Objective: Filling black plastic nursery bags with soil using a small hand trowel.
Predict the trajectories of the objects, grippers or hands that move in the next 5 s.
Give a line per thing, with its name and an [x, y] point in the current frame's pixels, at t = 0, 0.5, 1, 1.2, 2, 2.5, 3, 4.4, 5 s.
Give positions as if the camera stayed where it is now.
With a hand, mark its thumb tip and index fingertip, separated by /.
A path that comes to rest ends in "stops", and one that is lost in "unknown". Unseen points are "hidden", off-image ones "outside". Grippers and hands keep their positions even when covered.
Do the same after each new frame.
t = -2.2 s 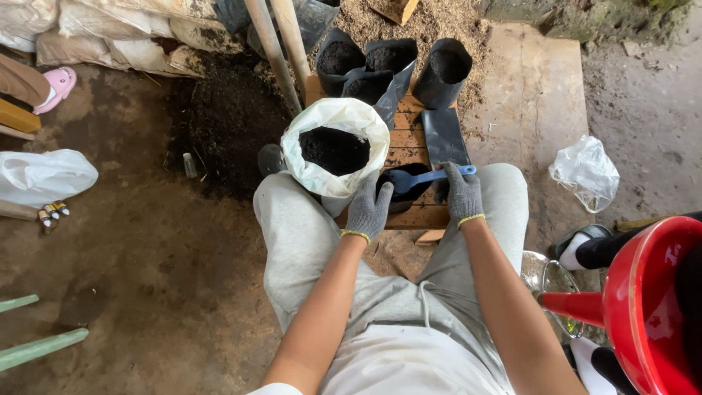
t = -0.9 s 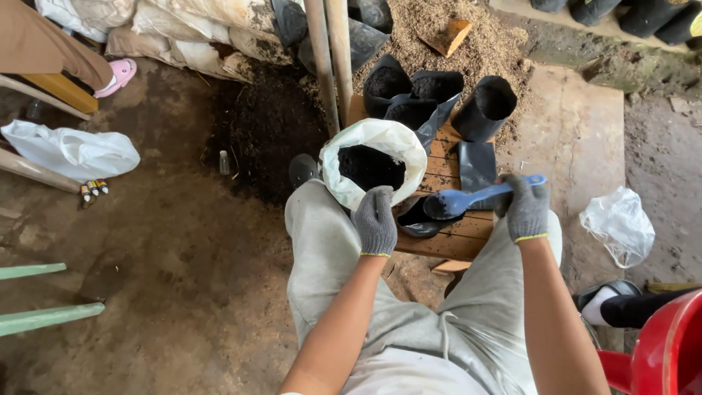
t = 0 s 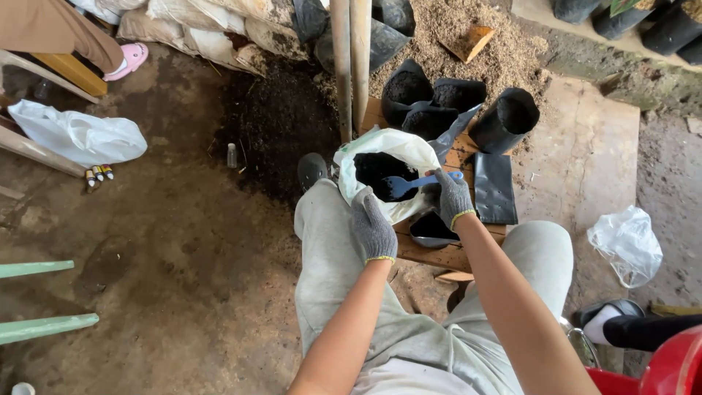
small blue plastic trowel: [419, 182] [424, 174] [460, 181] [482, 196] [496, 232] [478, 234] [490, 233] [494, 231] [483, 229]
left hand: [367, 194]/[368, 188] [371, 197]/[375, 190] [383, 200]/[386, 191] [399, 205]/[401, 193] [427, 223]/[423, 224] [425, 221]/[421, 223] [424, 221]/[420, 223] [424, 221]/[420, 221] [415, 208]/[414, 201]
right hand: [431, 165]/[431, 176] [437, 159]/[429, 168] [489, 171]/[476, 173] [516, 188]/[502, 188] [528, 226]/[517, 228] [495, 226]/[487, 227] [511, 225]/[498, 228] [513, 219]/[501, 226] [494, 220]/[487, 223]

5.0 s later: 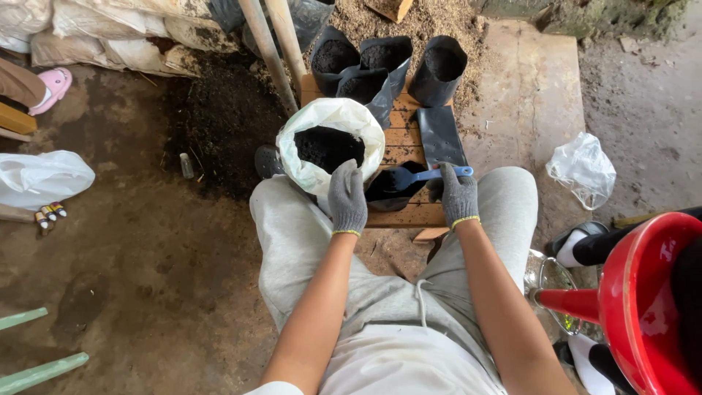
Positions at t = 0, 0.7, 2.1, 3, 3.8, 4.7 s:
small blue plastic trowel: [423, 176] [439, 170] [419, 136] [346, 148] [424, 146] [416, 190]
left hand: [355, 169]/[355, 162] [399, 208]/[393, 202] [300, 165]/[288, 154] [298, 166]/[293, 154] [355, 166]/[348, 157] [368, 184]/[363, 190]
right hand: [431, 164]/[428, 169] [451, 153]/[443, 165] [440, 117]/[437, 120] [363, 129]/[356, 137] [459, 133]/[444, 134] [431, 179]/[422, 182]

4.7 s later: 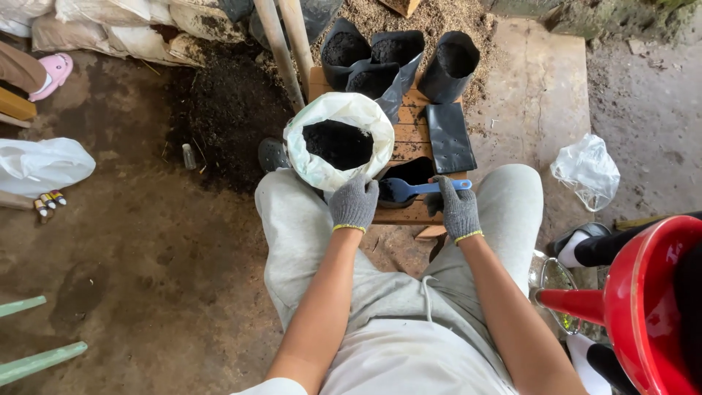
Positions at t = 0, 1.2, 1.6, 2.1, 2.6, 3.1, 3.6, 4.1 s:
small blue plastic trowel: [423, 189] [423, 191] [450, 178] [428, 186] [429, 185] [445, 177] [454, 165] [364, 142]
left hand: [374, 182]/[369, 187] [373, 185]/[370, 189] [375, 185]/[371, 189] [376, 184]/[373, 186] [381, 184]/[372, 183] [376, 184]/[371, 186] [357, 165]/[356, 166] [333, 160]/[329, 160]
right hand: [438, 178]/[430, 181] [438, 182]/[434, 181] [459, 169]/[452, 172] [429, 177]/[425, 177] [443, 176]/[438, 177] [448, 170]/[446, 169] [482, 155]/[476, 157] [358, 143]/[365, 156]

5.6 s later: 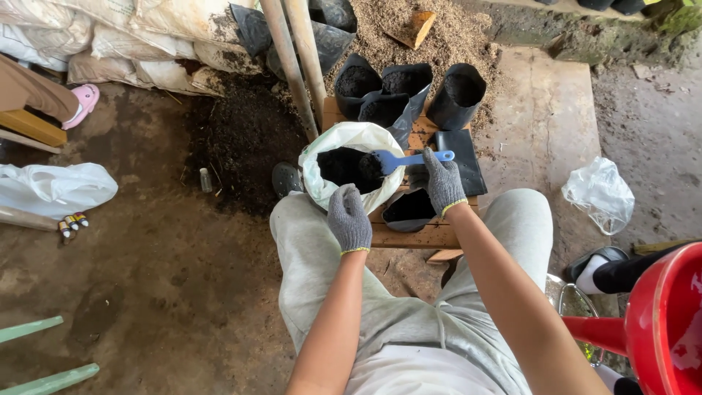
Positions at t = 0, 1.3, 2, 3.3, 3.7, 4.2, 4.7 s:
small blue plastic trowel: [408, 160] [465, 203] [450, 208] [449, 196] [438, 203] [462, 190] [450, 195]
left hand: [354, 186]/[352, 186] [390, 206]/[384, 209] [394, 218]/[382, 224] [390, 211]/[382, 218] [395, 210]/[382, 218] [395, 215]/[385, 220] [395, 213]/[383, 206]
right hand: [419, 151]/[418, 164] [491, 193]/[475, 195] [453, 203]/[452, 201] [445, 186]/[445, 193] [443, 191]/[444, 204] [466, 179]/[463, 179] [450, 188]/[449, 187]

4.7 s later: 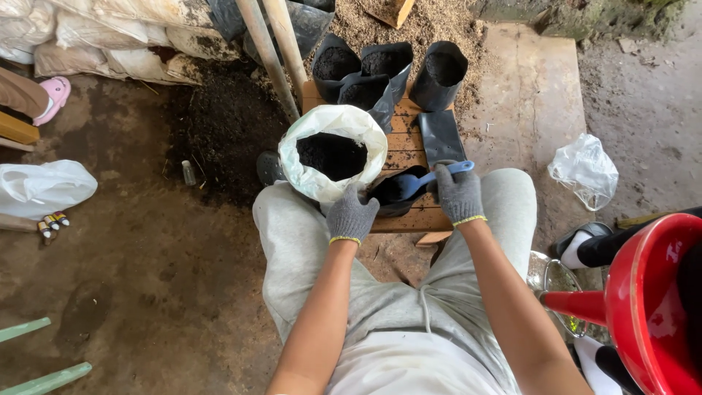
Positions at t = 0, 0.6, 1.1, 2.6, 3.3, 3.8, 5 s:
small blue plastic trowel: [429, 177] [425, 177] [384, 148] [390, 142] [415, 149] [445, 183] [437, 186]
left hand: [375, 198]/[363, 190] [361, 185]/[360, 180] [333, 176]/[318, 164] [342, 176]/[321, 160] [366, 184]/[359, 178] [380, 200]/[373, 200] [373, 202]/[375, 187]
right hand: [429, 170]/[428, 168] [427, 171]/[426, 170] [387, 142]/[386, 138] [413, 128]/[402, 134] [442, 137]/[431, 141] [470, 170]/[459, 174] [442, 181]/[438, 180]

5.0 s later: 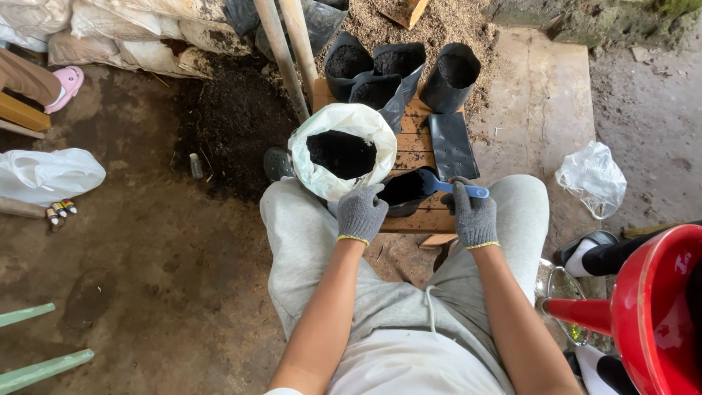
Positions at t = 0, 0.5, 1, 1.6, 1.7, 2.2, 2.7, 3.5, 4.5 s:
small blue plastic trowel: [448, 187] [441, 193] [435, 187] [434, 187] [436, 193] [445, 194] [433, 193] [439, 184] [376, 147]
left hand: [382, 200]/[384, 186] [380, 200]/[383, 186] [380, 200]/[382, 189] [383, 196]/[383, 189] [384, 197]/[384, 189] [383, 198]/[384, 190] [383, 199]/[385, 191] [380, 197]/[382, 191] [351, 175]/[343, 168]
right hand: [453, 182]/[448, 180] [433, 197]/[432, 192] [438, 179]/[436, 181] [437, 176]/[436, 189] [442, 185]/[444, 197] [454, 185]/[455, 199] [443, 185]/[443, 199] [435, 175]/[437, 178] [370, 151]/[373, 147]

